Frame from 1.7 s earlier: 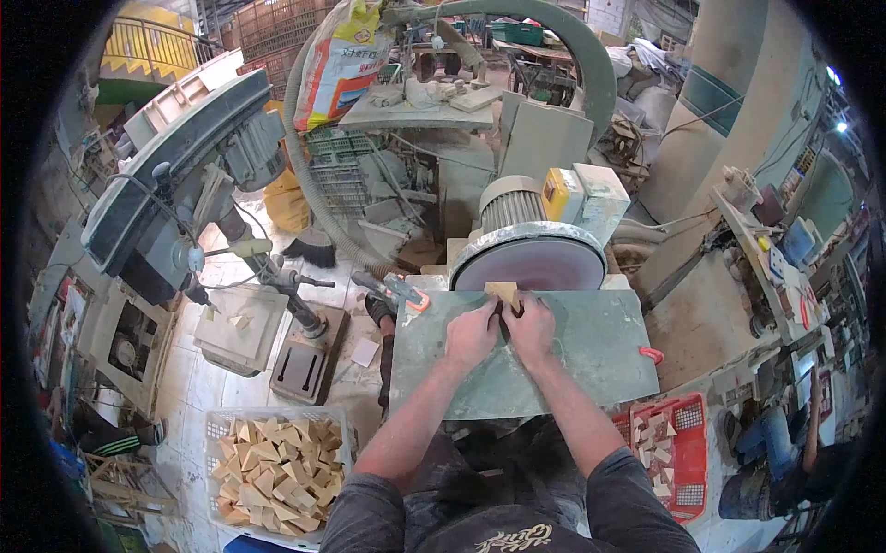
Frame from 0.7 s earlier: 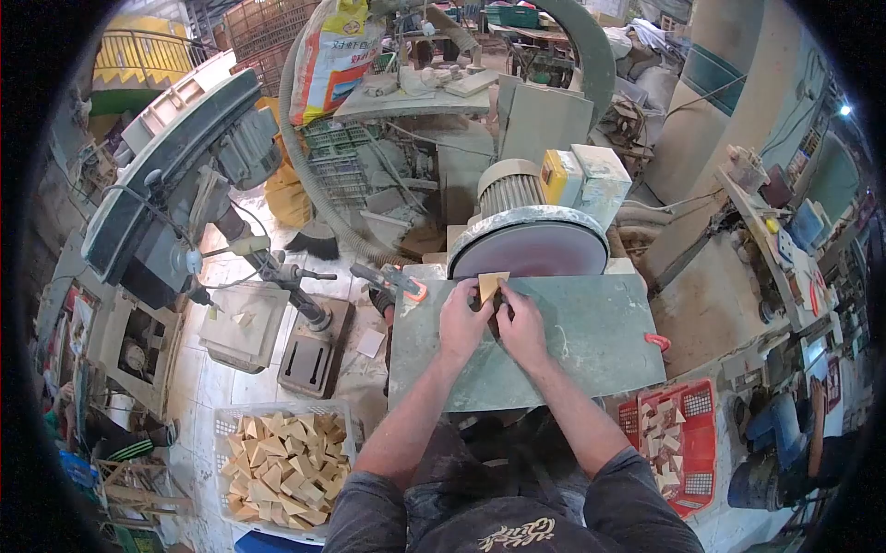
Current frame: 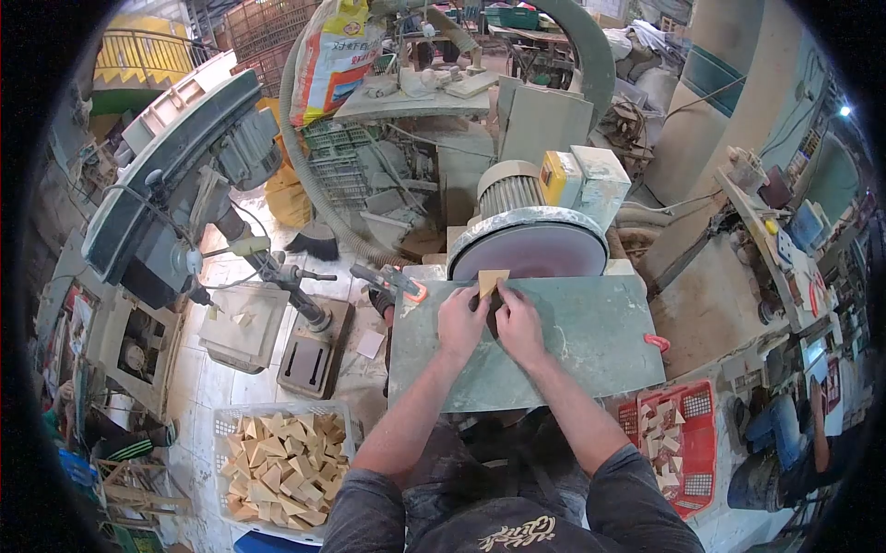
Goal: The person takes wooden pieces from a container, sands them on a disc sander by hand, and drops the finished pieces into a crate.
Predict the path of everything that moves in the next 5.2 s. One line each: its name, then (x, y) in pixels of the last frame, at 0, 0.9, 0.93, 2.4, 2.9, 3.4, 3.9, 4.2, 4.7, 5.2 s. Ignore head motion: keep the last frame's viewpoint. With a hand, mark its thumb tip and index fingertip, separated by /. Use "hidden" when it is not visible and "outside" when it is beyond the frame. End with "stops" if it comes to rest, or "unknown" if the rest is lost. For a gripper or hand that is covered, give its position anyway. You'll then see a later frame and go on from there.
triangular wooden block: (490, 281) (500, 294) (500, 293) (486, 301) (494, 289) (497, 278) (484, 286) (476, 299) stops
left hand: (487, 298)/(482, 288) (485, 312)/(484, 290) (484, 310)/(482, 288) (473, 305)/(470, 290) (475, 297)/(472, 280) (484, 306)/(485, 285) (470, 306)/(472, 296) (403, 420)/(418, 423) (491, 384)/(479, 326) unknown
right hand: (506, 305)/(501, 281) (500, 314)/(507, 297) (501, 313)/(508, 297) (492, 312)/(503, 293) (500, 306)/(506, 290) (502, 293)/(506, 281) (488, 303)/(491, 289) (492, 306)/(493, 298) (484, 395)/(494, 323) (543, 463)/(509, 457)

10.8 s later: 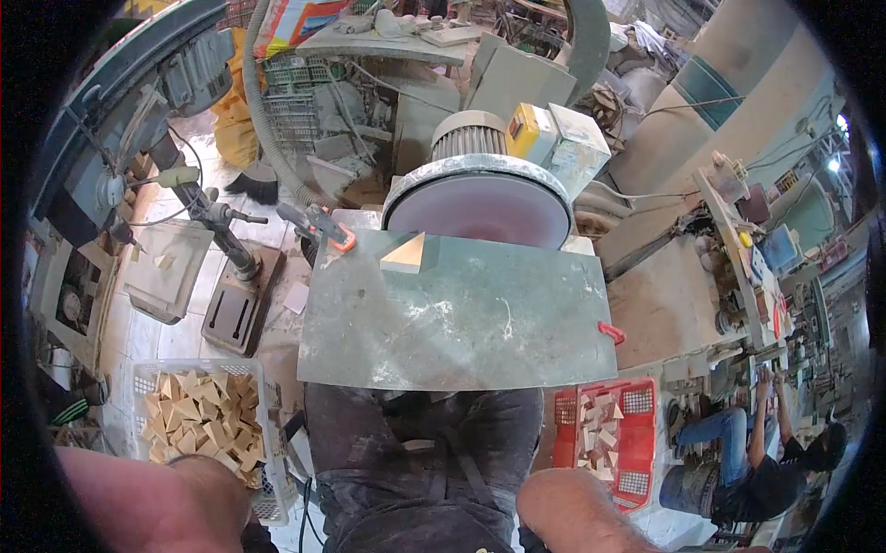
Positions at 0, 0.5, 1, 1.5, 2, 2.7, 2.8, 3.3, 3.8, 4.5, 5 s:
triangular wooden block: (406, 253) (406, 253) (406, 253) (406, 253) (424, 260) (438, 234) (437, 232) (419, 255) (428, 253) (432, 236) (436, 235)

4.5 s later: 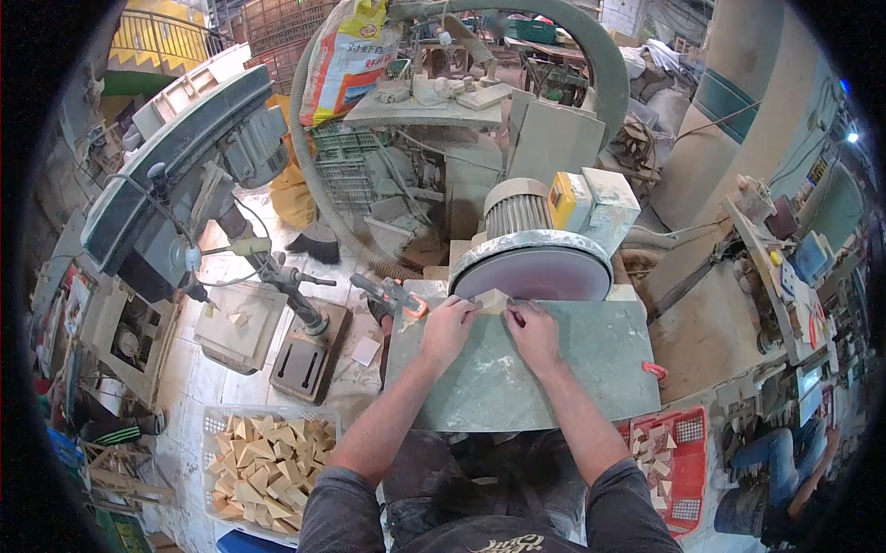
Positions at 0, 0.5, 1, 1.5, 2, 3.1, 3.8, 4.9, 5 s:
triangular wooden block: (493, 301) (496, 300) (485, 324) (494, 305) (498, 301) (496, 307) (499, 318) (503, 302) (500, 302)
left hand: (474, 313)/(476, 306) (477, 313)/(478, 308) (468, 329)/(469, 317) (474, 319)/(473, 309) (476, 314)/(473, 309) (476, 321)/(476, 308) (490, 330)/(483, 314) (482, 313)/(483, 307) (481, 313)/(482, 307)
right hand: (508, 313)/(511, 308) (511, 314)/(514, 306) (485, 341)/(495, 313) (508, 319)/(513, 313) (515, 315)/(519, 314) (510, 320)/(515, 314) (512, 328)/(517, 323) (516, 316)/(521, 315) (513, 316)/(518, 314)

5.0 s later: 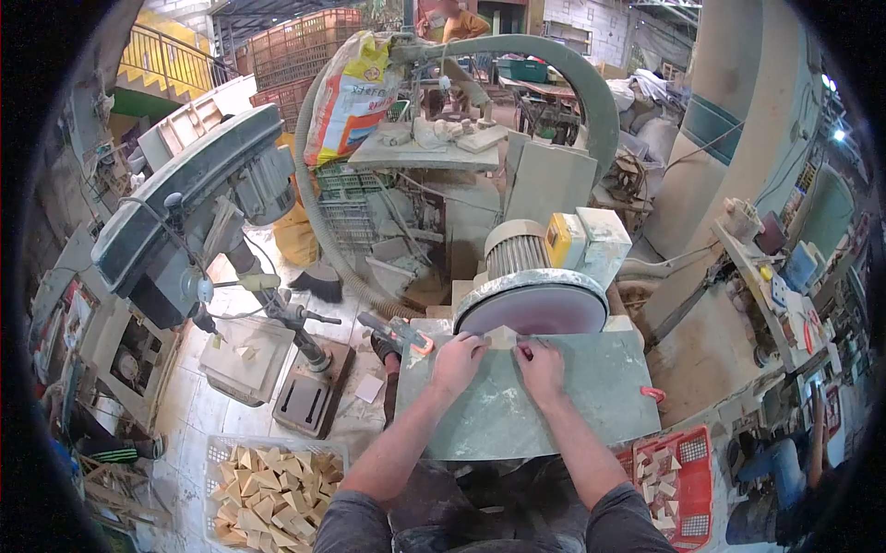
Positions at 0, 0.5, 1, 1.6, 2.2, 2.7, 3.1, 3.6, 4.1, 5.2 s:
triangular wooden block: (503, 337) (495, 338) (495, 357) (498, 359) (503, 355) (503, 335) (492, 334) (497, 360) (501, 365) (498, 335)
left hand: (485, 348)/(485, 343) (480, 351)/(481, 344) (480, 366)/(484, 345) (479, 355)/(478, 359) (490, 355)/(484, 349) (499, 356)/(492, 343) (483, 350)/(481, 340) (482, 372)/(482, 353) (487, 359)/(484, 355) (487, 352)/(486, 339)
right hand: (515, 350)/(520, 348) (510, 351)/(515, 348) (507, 369)/(515, 348) (506, 369)/(509, 348) (503, 365)/(514, 348) (507, 349)/(512, 335) (498, 348)/(502, 336) (503, 371)/(504, 353) (502, 371)/(506, 355) (505, 351)/(507, 337)

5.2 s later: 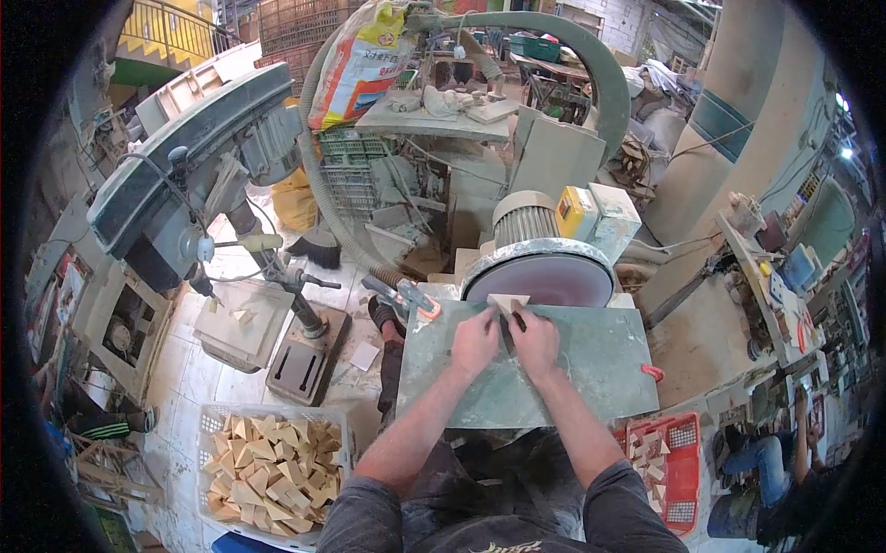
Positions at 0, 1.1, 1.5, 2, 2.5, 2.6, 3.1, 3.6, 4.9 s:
triangular wooden block: (507, 303) (520, 334) (512, 321) (509, 305) (508, 305) (503, 305) (506, 333) (502, 312) (524, 337)
left hand: (496, 319)/(494, 306) (501, 329)/(495, 319) (497, 330)/(496, 319) (493, 314)/(490, 310) (490, 314)/(490, 310) (487, 316)/(486, 309) (492, 341)/(497, 323) (488, 324)/(486, 312) (508, 346)/(514, 334)
right hand: (513, 319)/(516, 305) (514, 345)/(526, 322) (519, 336)/(526, 319) (525, 318)/(528, 314) (523, 318)/(525, 317) (519, 318)/(521, 317) (519, 340)/(529, 322) (516, 325)/(519, 321) (540, 346)/(542, 332)

